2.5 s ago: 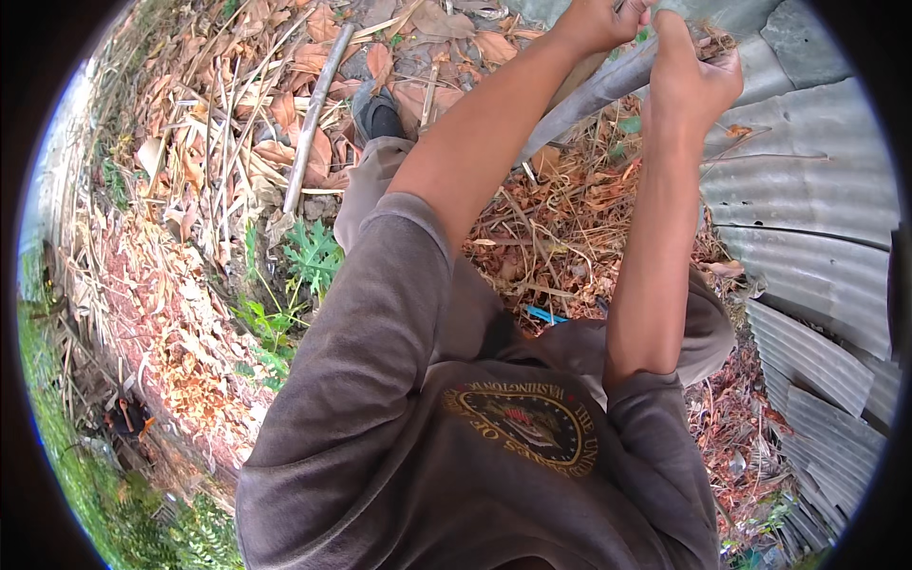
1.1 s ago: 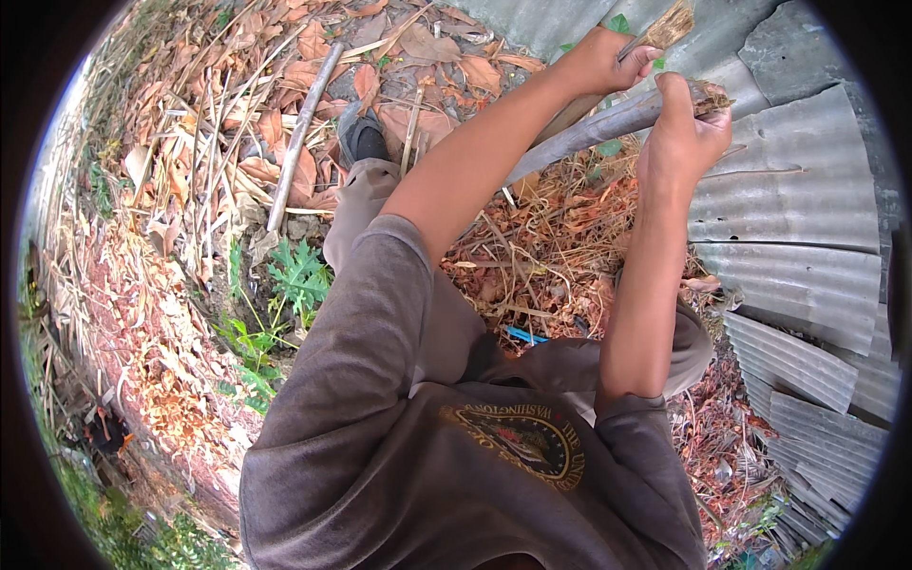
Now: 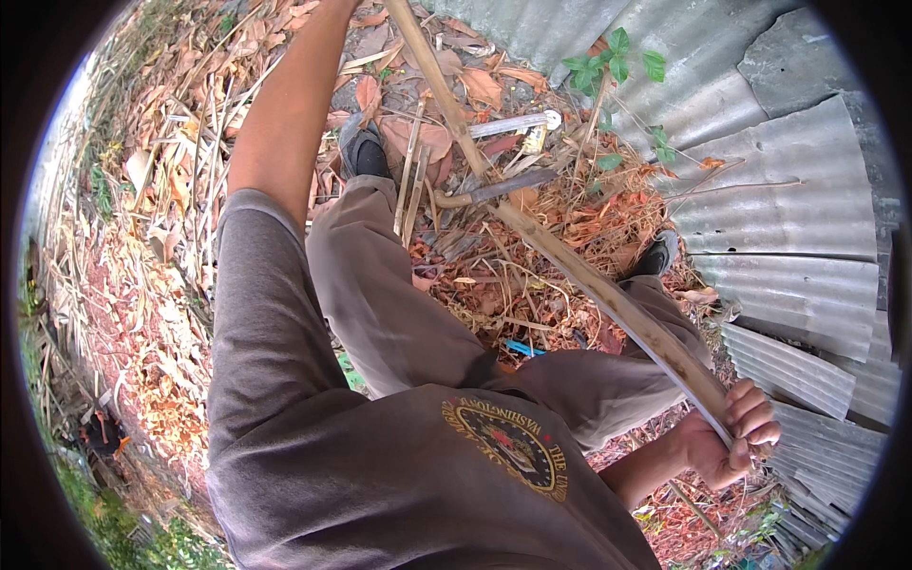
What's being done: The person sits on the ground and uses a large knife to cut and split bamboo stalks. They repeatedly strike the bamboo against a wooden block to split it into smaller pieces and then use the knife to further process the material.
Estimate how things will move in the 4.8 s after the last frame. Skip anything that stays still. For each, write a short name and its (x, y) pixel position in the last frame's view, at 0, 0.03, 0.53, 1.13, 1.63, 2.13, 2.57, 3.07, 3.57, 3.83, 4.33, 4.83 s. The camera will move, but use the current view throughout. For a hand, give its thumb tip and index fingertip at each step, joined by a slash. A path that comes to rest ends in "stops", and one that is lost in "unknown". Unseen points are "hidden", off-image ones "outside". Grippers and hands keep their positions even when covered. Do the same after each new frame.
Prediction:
wide bamboo slat with frayed end: (413, 40) (402, 41) (307, 24) (360, 111) (320, 139) (331, 129) (316, 136) (316, 131) (351, 131) (374, 131) (624, 175) (590, 335)
bamboo slat with gray back: (620, 306) (635, 321) (706, 383) (701, 313) (661, 271) (650, 260) stops
machete with wooden handle: (496, 190) (496, 190) (496, 190) (496, 190) (496, 190) (496, 190) (498, 204) (490, 229) (496, 245) (511, 254) (603, 315) (702, 379)
right hand: (739, 445)/(750, 443) (759, 460)/(763, 457) (770, 501)/(789, 480) (799, 342)/(804, 309) (641, 263)/(628, 272) (463, 199)/(466, 209) (469, 216)/(477, 222) (481, 249)/(486, 252) (495, 282)/(509, 271) (515, 293)/(532, 284) (580, 357)/(590, 354) (674, 407)/(679, 403)

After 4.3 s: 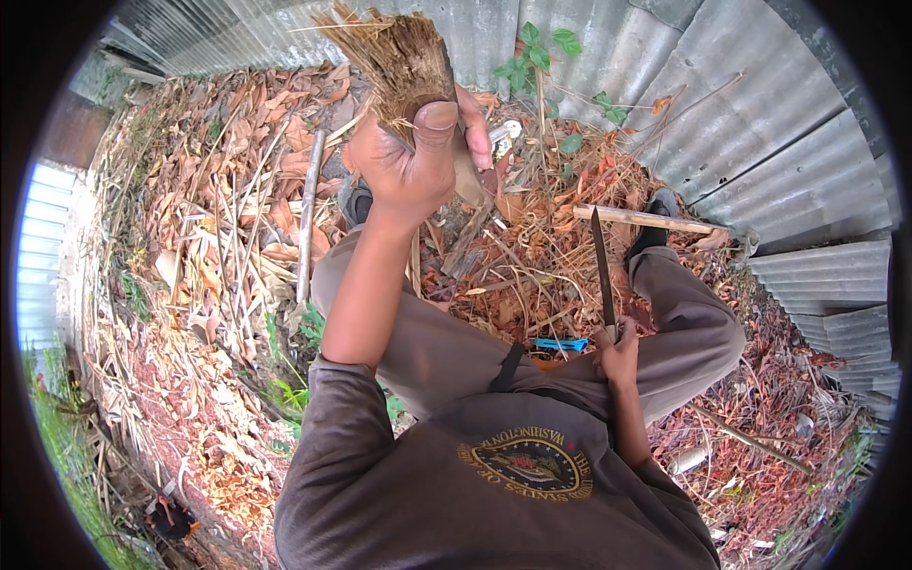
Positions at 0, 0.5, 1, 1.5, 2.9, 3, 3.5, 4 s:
wide bamboo slat with frayed end: (428, 107) (415, 195) (548, 179) (577, 193) (568, 134) (569, 129) (578, 141) (570, 155)
machete with wooden handle: (604, 278) (720, 299) (709, 296) (688, 286) (677, 117) (629, 117) (628, 115) (629, 129)
right hand: (598, 327)/(608, 322) (704, 339)/(710, 335) (690, 344)/(701, 338) (670, 340)/(684, 332) (665, 231)/(696, 182) (653, 229)/(678, 180) (661, 231)/(679, 180) (679, 264)/(689, 205)

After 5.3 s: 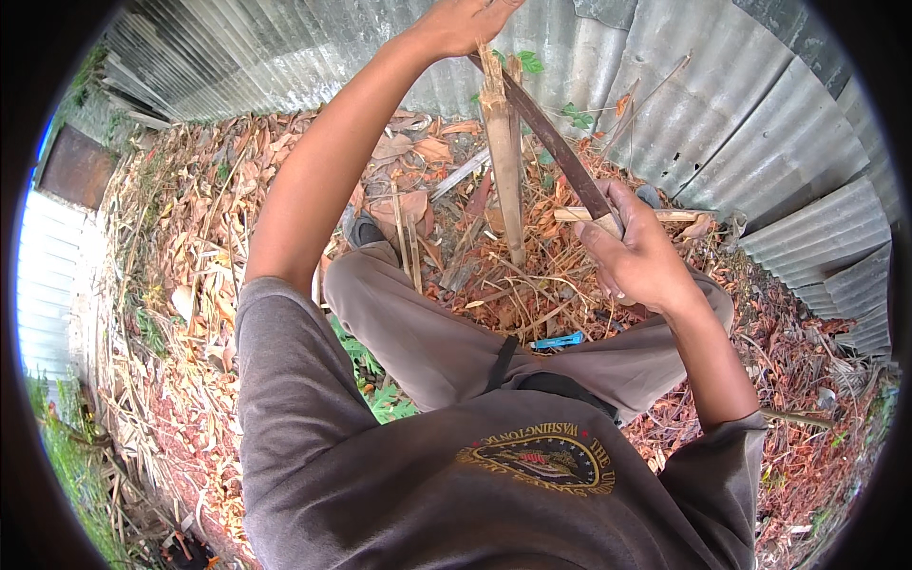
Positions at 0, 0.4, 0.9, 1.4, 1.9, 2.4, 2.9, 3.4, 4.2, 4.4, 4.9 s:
wide bamboo slat with frayed end: (503, 150) (535, 146) (530, 155) (519, 159) (525, 176) (524, 171) (520, 173) (524, 170) (518, 163) (520, 161) (500, 158)
machete with wooden handle: (553, 142) (586, 142) (586, 146) (573, 151) (569, 175) (566, 180) (554, 184) (543, 212) (545, 206) (543, 223) (544, 206)
left hand: outside (564, 74)/(542, 41) (546, 56)/(543, 33) (517, 52)/(517, 46) (538, 58)/(523, 49) (534, 56)/(518, 51) (540, 55)/(520, 46) (532, 46)/(516, 37) (533, 41)/(515, 33) (547, 34)/(524, 20) (520, 32)/(489, 20)
right hand: (582, 229)/(579, 206) (604, 225)/(614, 193) (610, 215)/(617, 177) (600, 216)/(605, 178) (587, 234)/(589, 201) (589, 242)/(588, 201) (597, 250)/(601, 213) (560, 270)/(563, 242) (569, 266)/(569, 237) (566, 277)/(567, 247) (583, 254)/(584, 238)

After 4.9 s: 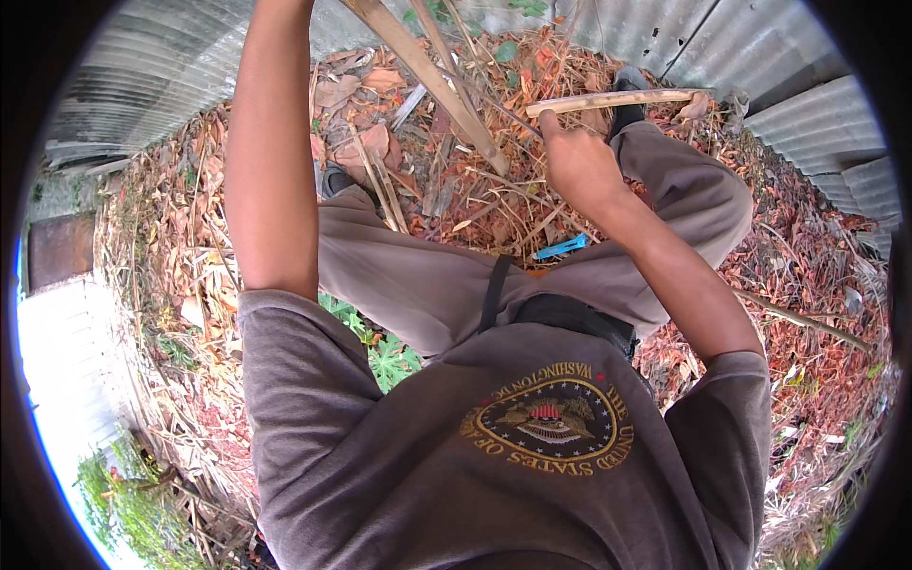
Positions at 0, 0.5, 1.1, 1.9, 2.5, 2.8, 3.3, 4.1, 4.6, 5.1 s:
wide bamboo slat with frayed end: (420, 64) (449, 65) (459, 75) (464, 67) (498, 55) (487, 72) (489, 92) (516, 90) (498, 84) (474, 96)
machete with wooden handle: (499, 104) (503, 91) (508, 129) (518, 109) (535, 119) (517, 161) (513, 152) (539, 141) (538, 153) (511, 143)
left hand: outside outside outside outside outside outside outside/(475, 1) outside outside outside
right hand: (559, 149)/(556, 131) (551, 134)/(550, 119) (536, 181)/(536, 162) (558, 163)/(559, 145) (560, 184)/(567, 166) (521, 208)/(530, 178) (524, 175)/(535, 149) (551, 184)/(557, 169) (564, 166)/(564, 159) (532, 174)/(536, 162)

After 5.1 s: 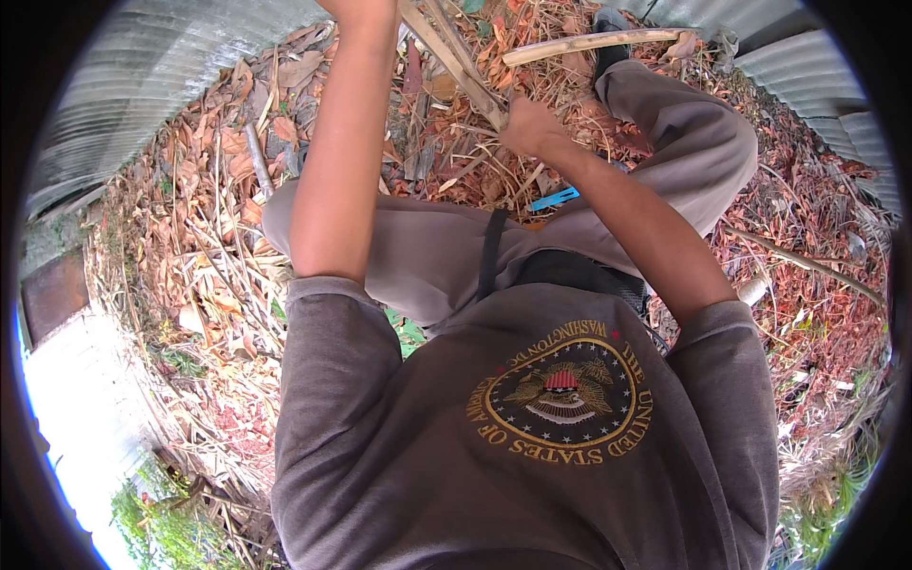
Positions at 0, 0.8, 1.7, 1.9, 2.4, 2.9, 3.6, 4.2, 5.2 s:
wide bamboo slat with frayed end: (439, 46) (431, 48) (436, 23) (427, 9) (353, 55) (364, 65) (400, 9) outside outside
machete with wooden handle: (487, 94) (500, 84) (496, 100) (492, 111) (441, 90) (442, 91) (430, 64) (403, 70) (427, 67)
long smooth yellowish stick: (708, 88) (708, 88) (708, 88) (708, 88) (708, 88) (682, 178) (860, 175) (485, 22) outside
left hand: outside outside outside (387, 36)/(372, 35) (459, 150)/(455, 166) (422, 152)/(413, 166) (388, 117)/(381, 114) (376, 119)/(362, 124) (389, 122)/(385, 119)
right hand: (514, 124)/(518, 111) (537, 105)/(539, 99) (508, 141)/(521, 128) (480, 142)/(490, 140) (523, 143)/(522, 131) (672, 213)/(687, 222) (796, 194)/(785, 199) (507, 94)/(518, 104) (494, 65)/(504, 71)

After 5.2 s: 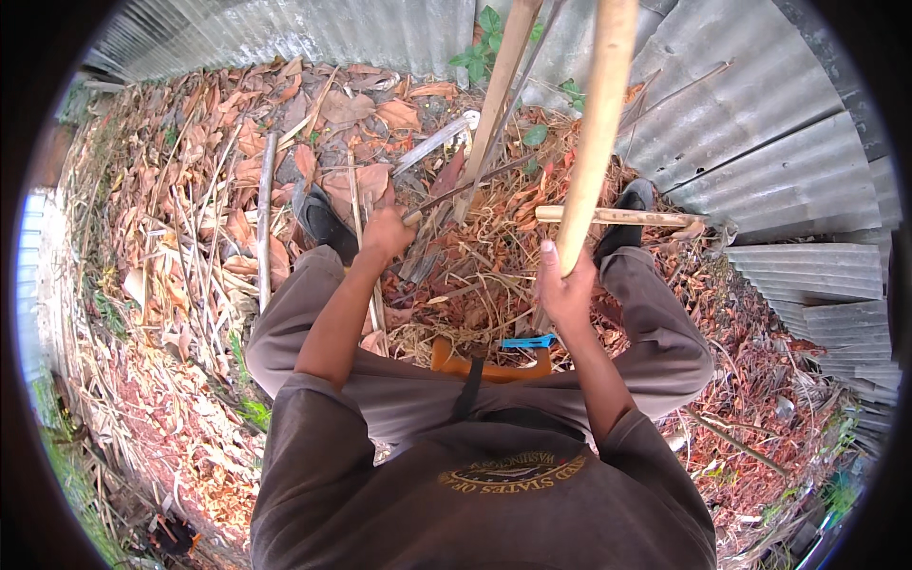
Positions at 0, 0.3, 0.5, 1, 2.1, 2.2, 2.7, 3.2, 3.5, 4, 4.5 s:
wide bamboo slat with frayed end: (500, 85) (475, 90) (465, 88) (440, 92) (459, 92) (444, 98) (485, 92) (436, 96) (420, 108) (421, 106) (466, 101)
machete with wooden handle: (467, 185) (455, 188) (456, 186) (446, 192) (442, 178) (434, 180) (444, 192) (433, 198) (425, 205) (428, 204) (445, 200)
long smooth yellowish stick: (594, 150) (605, 143) (562, 136) (561, 169) (795, 246) (781, 245) (737, 147) (543, 159) (806, 231) (747, 138) (518, 138)
left hand: (412, 223)/(408, 217) (403, 226)/(398, 222) (404, 225)/(399, 219) (398, 229)/(394, 223) (402, 216)/(389, 211) (395, 220)/(383, 215) (406, 226)/(396, 220) (398, 238)/(392, 233) (392, 240)/(384, 235) (394, 235)/(384, 232) (405, 238)/(399, 230)
right hand: (543, 245)/(546, 249) (577, 217)/(574, 239) (525, 245)/(528, 248) (531, 294)/(539, 290) (869, 221)/(809, 169) (887, 263)/(832, 186) (673, 197)/(660, 224) (532, 249)/(539, 267) (762, 198)/(719, 177) (645, 142)/(646, 147) (519, 239)/(522, 236)

